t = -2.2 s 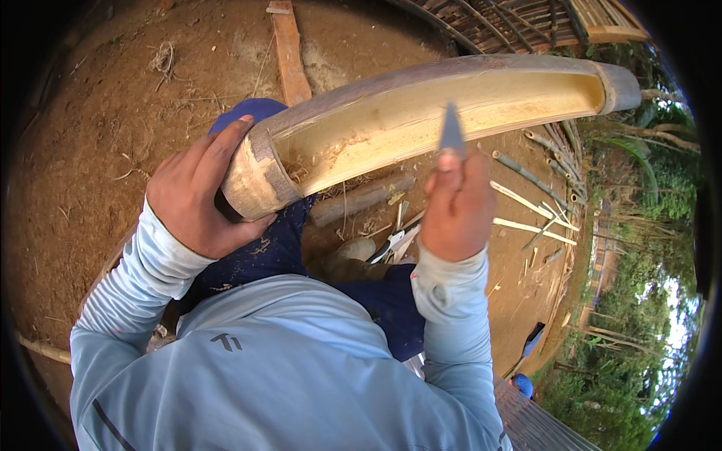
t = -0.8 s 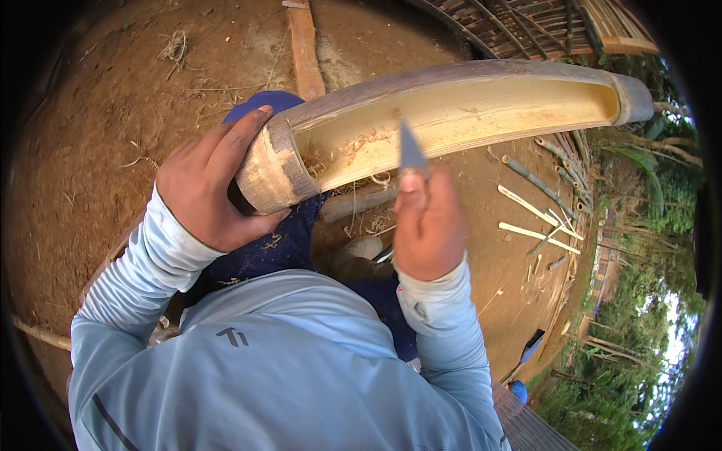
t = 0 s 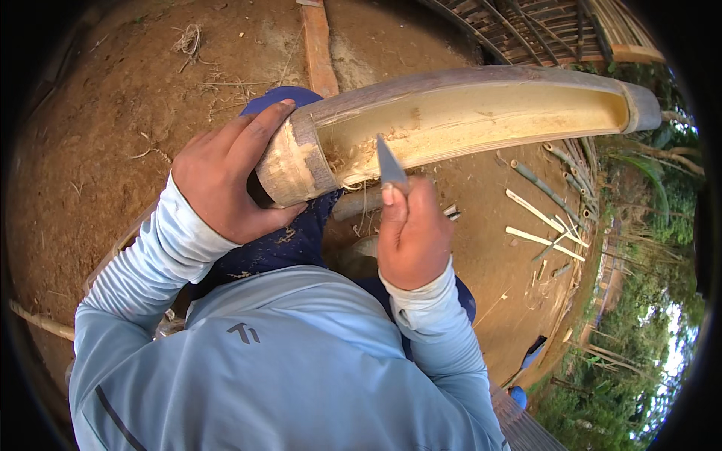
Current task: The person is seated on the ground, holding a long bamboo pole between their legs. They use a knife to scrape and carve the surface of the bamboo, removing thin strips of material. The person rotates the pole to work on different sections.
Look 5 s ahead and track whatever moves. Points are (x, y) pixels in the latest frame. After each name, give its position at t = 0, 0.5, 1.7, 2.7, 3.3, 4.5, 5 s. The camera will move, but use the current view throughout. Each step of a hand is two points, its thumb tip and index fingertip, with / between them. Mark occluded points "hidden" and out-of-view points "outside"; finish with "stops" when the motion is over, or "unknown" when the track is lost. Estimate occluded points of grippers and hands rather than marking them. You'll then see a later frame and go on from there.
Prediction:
long hollowed bamboo pole: (429, 117) (429, 119) (424, 119) (429, 81) (406, 86) (397, 99) (399, 96)
small black-handled knife: (393, 176) (381, 182) (425, 204) (383, 228) (386, 229) (381, 228) (380, 228)
left hand: (276, 203)/(282, 101) (276, 202)/(282, 102) (279, 200)/(286, 98) (275, 196)/(263, 98) (278, 204)/(269, 89) (281, 193)/(318, 79) (278, 181)/(321, 81)
right hand: (394, 186)/(402, 189) (377, 194)/(388, 195) (408, 202)/(404, 206) (366, 236)/(369, 228) (369, 241)/(373, 227) (364, 239)/(367, 229) (363, 237)/(368, 230)

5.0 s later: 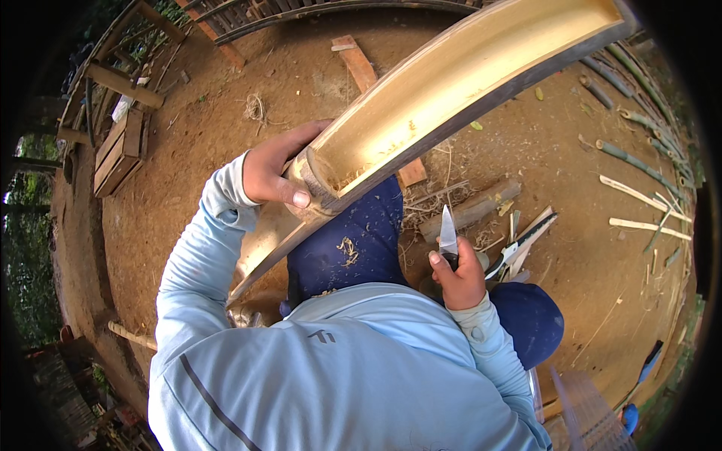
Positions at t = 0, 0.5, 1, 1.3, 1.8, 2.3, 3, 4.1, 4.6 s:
long hollowed bamboo pole: (400, 115) (408, 119) (415, 129) (417, 133) (444, 137) (466, 134) (460, 141) (445, 147) (452, 146)
small black-handled knife: (448, 242) (447, 240) (445, 239) (444, 240) (506, 227) (587, 169) (580, 145) (519, 166) (457, 203)
left hand: (309, 211)/(342, 124) (320, 214)/(347, 128) (337, 233)/(341, 135) (340, 234)/(337, 138) (346, 244)/(337, 146) (339, 249)/(337, 153) (342, 249)/(341, 158) stops
right hand: (431, 253)/(438, 246) (431, 251)/(438, 249) (428, 251)/(436, 249) (427, 252)/(433, 247) (507, 228)/(494, 219) (591, 170)/(577, 172) (573, 150)/(569, 172) (505, 178)/(504, 185) (454, 213)/(460, 212)

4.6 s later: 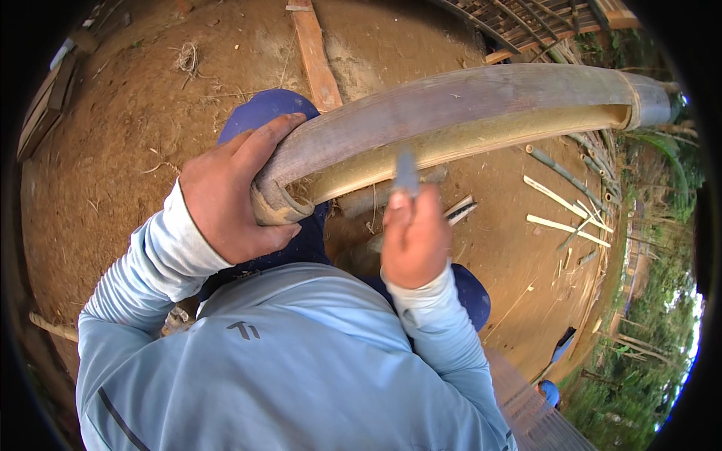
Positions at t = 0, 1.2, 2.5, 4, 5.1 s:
long hollowed bamboo pole: (420, 124) (409, 124) (406, 124) (399, 116) (401, 117)
small black-handled knife: (406, 183) (406, 170) (370, 193) (391, 167) (333, 205)
curly bamboo shavings: hidden hidden (329, 189) (329, 189) (314, 204)
right hand: (403, 193)/(408, 192) (381, 187)/(389, 187) (362, 204)/(370, 208) (365, 188)/(371, 190) (313, 217)/(319, 176)

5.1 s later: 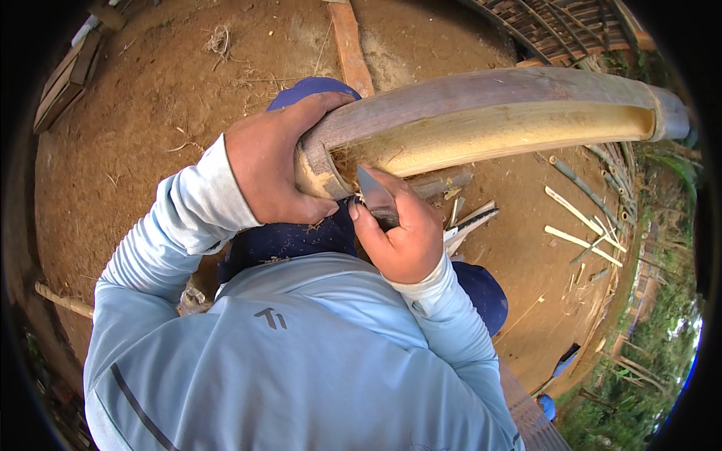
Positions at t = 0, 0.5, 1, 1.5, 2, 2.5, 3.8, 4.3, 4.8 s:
long hollowed bamboo pole: (453, 121) (453, 120) (456, 123) (458, 122) (463, 124) (482, 132) (474, 137) stops
small black-handled knife: (378, 198) (453, 227) (438, 224) (388, 216) (443, 205) (575, 191) (550, 177) (513, 181) (500, 183)
curly bamboo shavings: (359, 196) (393, 200) hidden hidden hidden hidden hidden hidden hidden
left hand: (316, 203)/(343, 101) (323, 199)/(348, 99) (318, 206)/(343, 103) (322, 204)/(346, 102) (322, 204)/(346, 103) (321, 217)/(346, 116) (316, 229)/(340, 126) stops
right hand: (356, 209)/(367, 169) (414, 227)/(420, 221) (393, 224)/(414, 196) (363, 202)/(367, 192) (425, 208)/(426, 200) (577, 192)/(565, 190) (539, 182)/(536, 184) (513, 186)/(512, 188) (492, 188)/(495, 188)

